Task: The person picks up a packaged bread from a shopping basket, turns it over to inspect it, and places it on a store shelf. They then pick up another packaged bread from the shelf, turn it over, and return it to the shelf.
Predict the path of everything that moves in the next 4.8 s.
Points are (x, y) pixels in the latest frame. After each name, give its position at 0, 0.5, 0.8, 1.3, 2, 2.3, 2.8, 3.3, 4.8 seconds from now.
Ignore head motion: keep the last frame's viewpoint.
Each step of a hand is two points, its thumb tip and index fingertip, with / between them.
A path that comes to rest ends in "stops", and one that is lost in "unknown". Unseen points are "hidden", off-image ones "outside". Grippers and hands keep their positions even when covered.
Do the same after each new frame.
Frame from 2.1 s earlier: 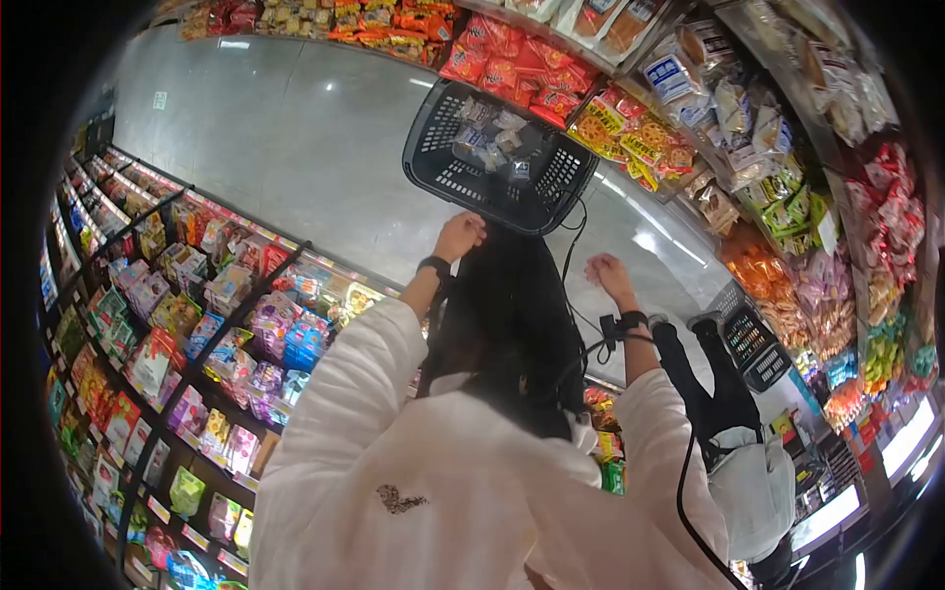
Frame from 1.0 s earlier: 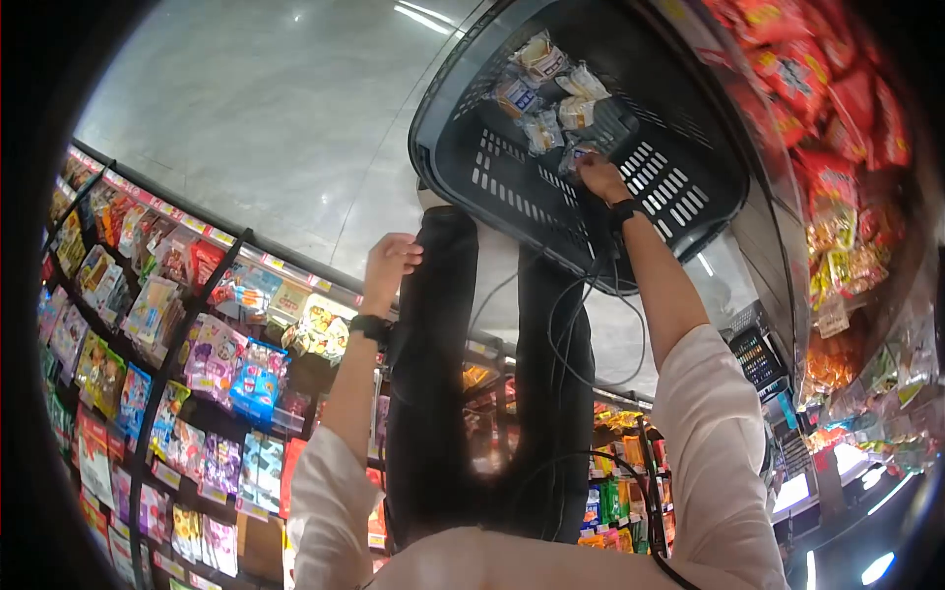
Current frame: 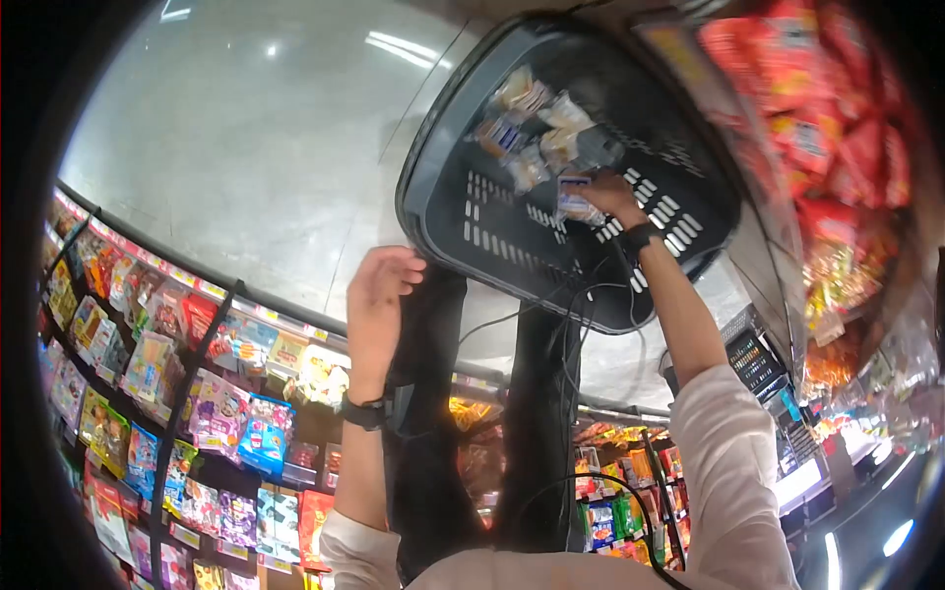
bread pack with blue label: (579, 199) outside hidden hidden hidden hidden hidden hidden hidden
right hand: (564, 188)/(590, 176) outside unknown

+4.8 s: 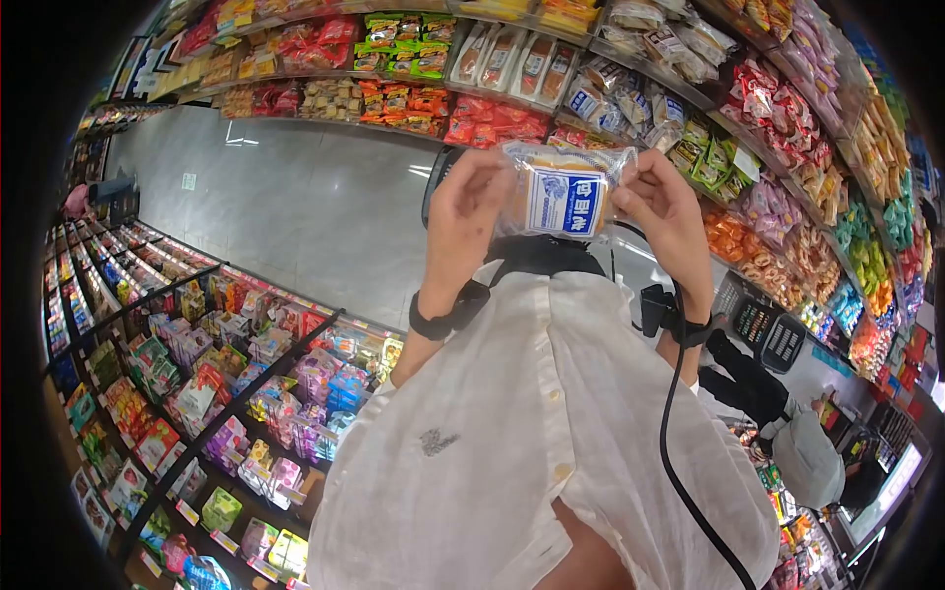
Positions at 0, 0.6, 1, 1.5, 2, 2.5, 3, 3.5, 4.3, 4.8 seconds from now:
bread pack with blue label: (563, 195) (557, 180) (534, 188) (542, 240) (556, 237) (551, 205) (548, 203) (567, 198) (523, 176) (526, 196)
left hand: (503, 176)/(508, 167) (530, 214)/(495, 150) (527, 211)/(488, 142) (530, 257)/(508, 171) (502, 233)/(502, 192) (515, 229)/(487, 165) (507, 223)/(482, 163) (556, 235)/(544, 185) (477, 199)/(458, 152) (480, 221)/(455, 166)
right hand: (617, 191)/(628, 182) (611, 213)/(627, 198) (581, 250)/(588, 222) (605, 218)/(600, 185) (618, 201)/(610, 181) (598, 223)/(609, 167) (602, 221)/(612, 166) (582, 208)/(586, 148) (554, 241)/(579, 119) (578, 234)/(590, 128)

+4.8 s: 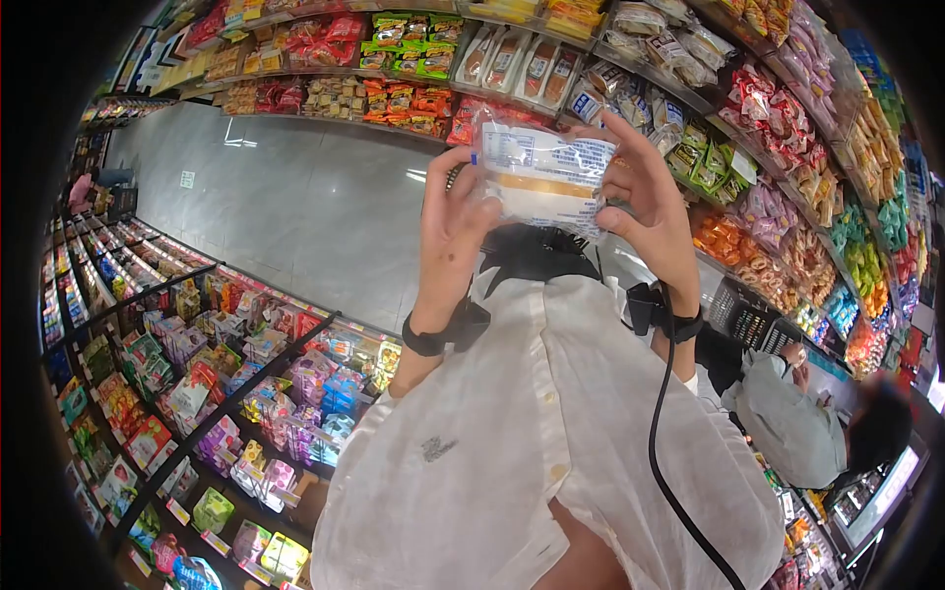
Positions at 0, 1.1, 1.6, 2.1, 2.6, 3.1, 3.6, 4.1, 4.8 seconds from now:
bread pack with blue label: (543, 178) (534, 230) (504, 213) (519, 218) (570, 162) (724, 76) (621, 89) (607, 81) (607, 81)
left hand: (497, 202)/(473, 149) (509, 262)/(481, 202) (460, 249)/(452, 215) (473, 241)/(470, 209) (540, 200)/(517, 162) (629, 133)/(619, 113) (643, 126)/(636, 116) (592, 113)/(583, 106) (437, 168)/(445, 164)
right hand: (593, 217)/(604, 117) (592, 223)/(584, 186) (549, 249)/(554, 235) (559, 265)/(585, 254) (638, 167)/(643, 169) (755, 105)/(747, 110) (651, 98)/(641, 101) (638, 98)/(631, 97) (602, 176)/(590, 175)

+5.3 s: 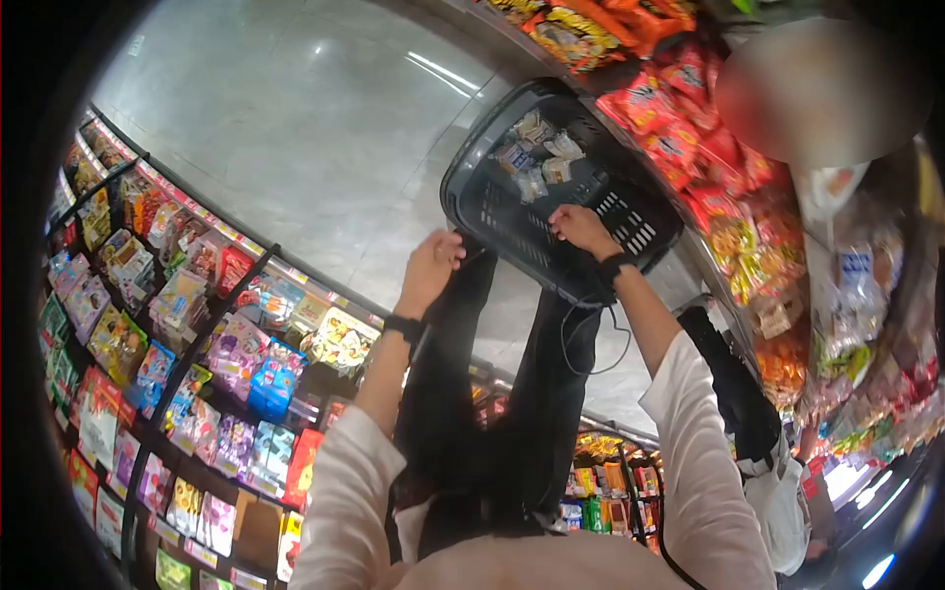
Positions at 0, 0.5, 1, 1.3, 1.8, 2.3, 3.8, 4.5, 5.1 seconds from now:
bread pack with dark red label: (533, 128) (542, 132) (532, 167) (604, 262) (862, 546) hidden hidden hidden hidden
left hand: (450, 246)/(458, 246) (453, 251)/(458, 246) (447, 237)/(451, 226) (570, 318)/(553, 226) unknown
right hand: (556, 216)/(551, 219) (533, 132)/(534, 121) (545, 175)/(543, 161) (686, 326)/(678, 301) unknown

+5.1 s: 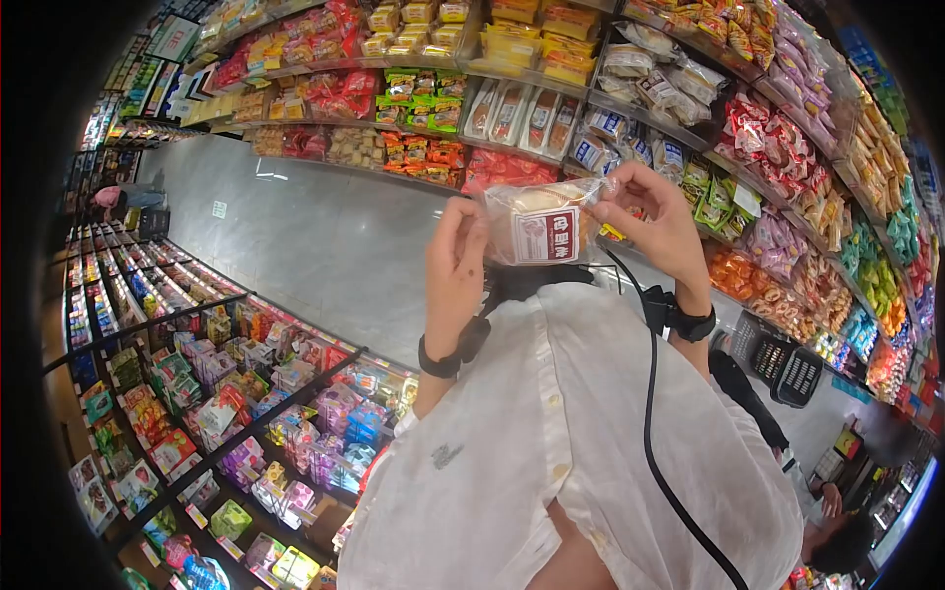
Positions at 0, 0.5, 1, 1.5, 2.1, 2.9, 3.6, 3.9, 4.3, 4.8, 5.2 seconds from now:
bread pack with dark red label: (540, 224) (563, 209) (605, 182) (611, 182) (588, 208) (590, 203) (600, 207) (631, 182) (660, 178) (646, 147) (644, 143)
left hand: (481, 223)/(484, 223) (505, 219)/(510, 203) (550, 261)/(544, 267) (551, 256)/(548, 263) (569, 229)/(544, 180) (588, 229)/(548, 160) (561, 227)/(542, 193) (590, 214)/(577, 186) (607, 215)/(602, 197) (607, 229)/(600, 214) (573, 228)/(572, 217)
right hand: (598, 210)/(607, 195) (619, 199)/(628, 189) (643, 190)/(652, 184) (653, 189)/(663, 182) (648, 199)/(655, 184) (624, 210)/(621, 175) (648, 202)/(641, 204) (667, 184)/(655, 189) (680, 189)/(672, 194) (656, 159)/(649, 158) (650, 153)/(639, 154)

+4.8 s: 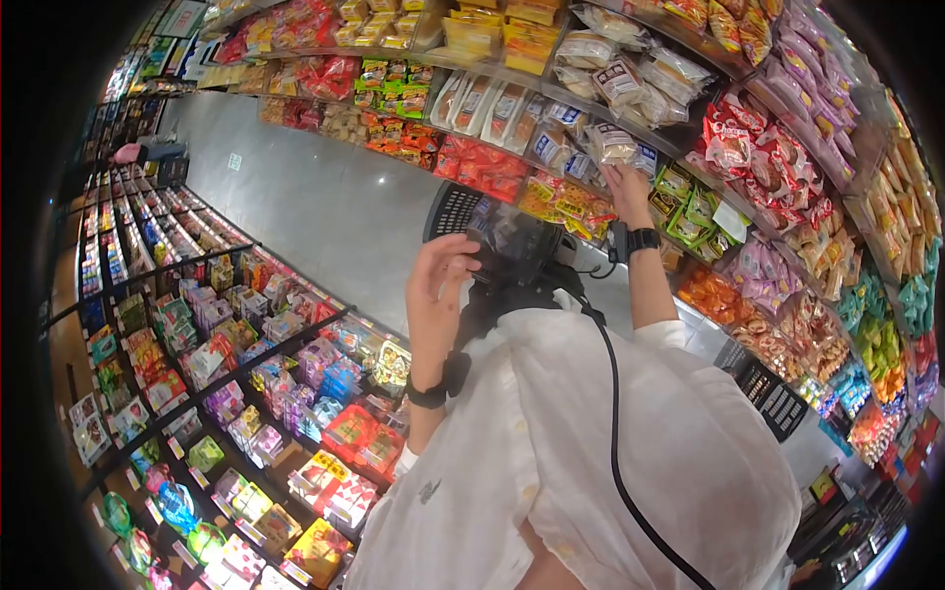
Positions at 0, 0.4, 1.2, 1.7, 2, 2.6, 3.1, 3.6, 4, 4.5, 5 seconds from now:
bread pack with dark red label: hidden hidden hidden (497, 222) (497, 222) (494, 223) (409, 211) (364, 225) (424, 239) (475, 222) (494, 256)
left hand: (461, 257)/(465, 238) (428, 254)/(437, 239) (373, 238)/(380, 232) (411, 268)/(419, 266) (431, 267)/(436, 268) (431, 268)/(436, 266) (403, 240)/(412, 239) (376, 241)/(366, 205) (385, 238)/(393, 234) (429, 233)/(435, 232) (454, 252)/(460, 255)
right hand: (620, 160)/(615, 159) (615, 153)/(607, 152) (522, 224)/(516, 227) (480, 249)/(481, 255) (495, 237)/(499, 237) (496, 228)/(500, 222) (428, 230)/(423, 223) (403, 241)/(408, 229) (478, 218)/(487, 228) (540, 195)/(552, 209) (555, 218)/(565, 232)

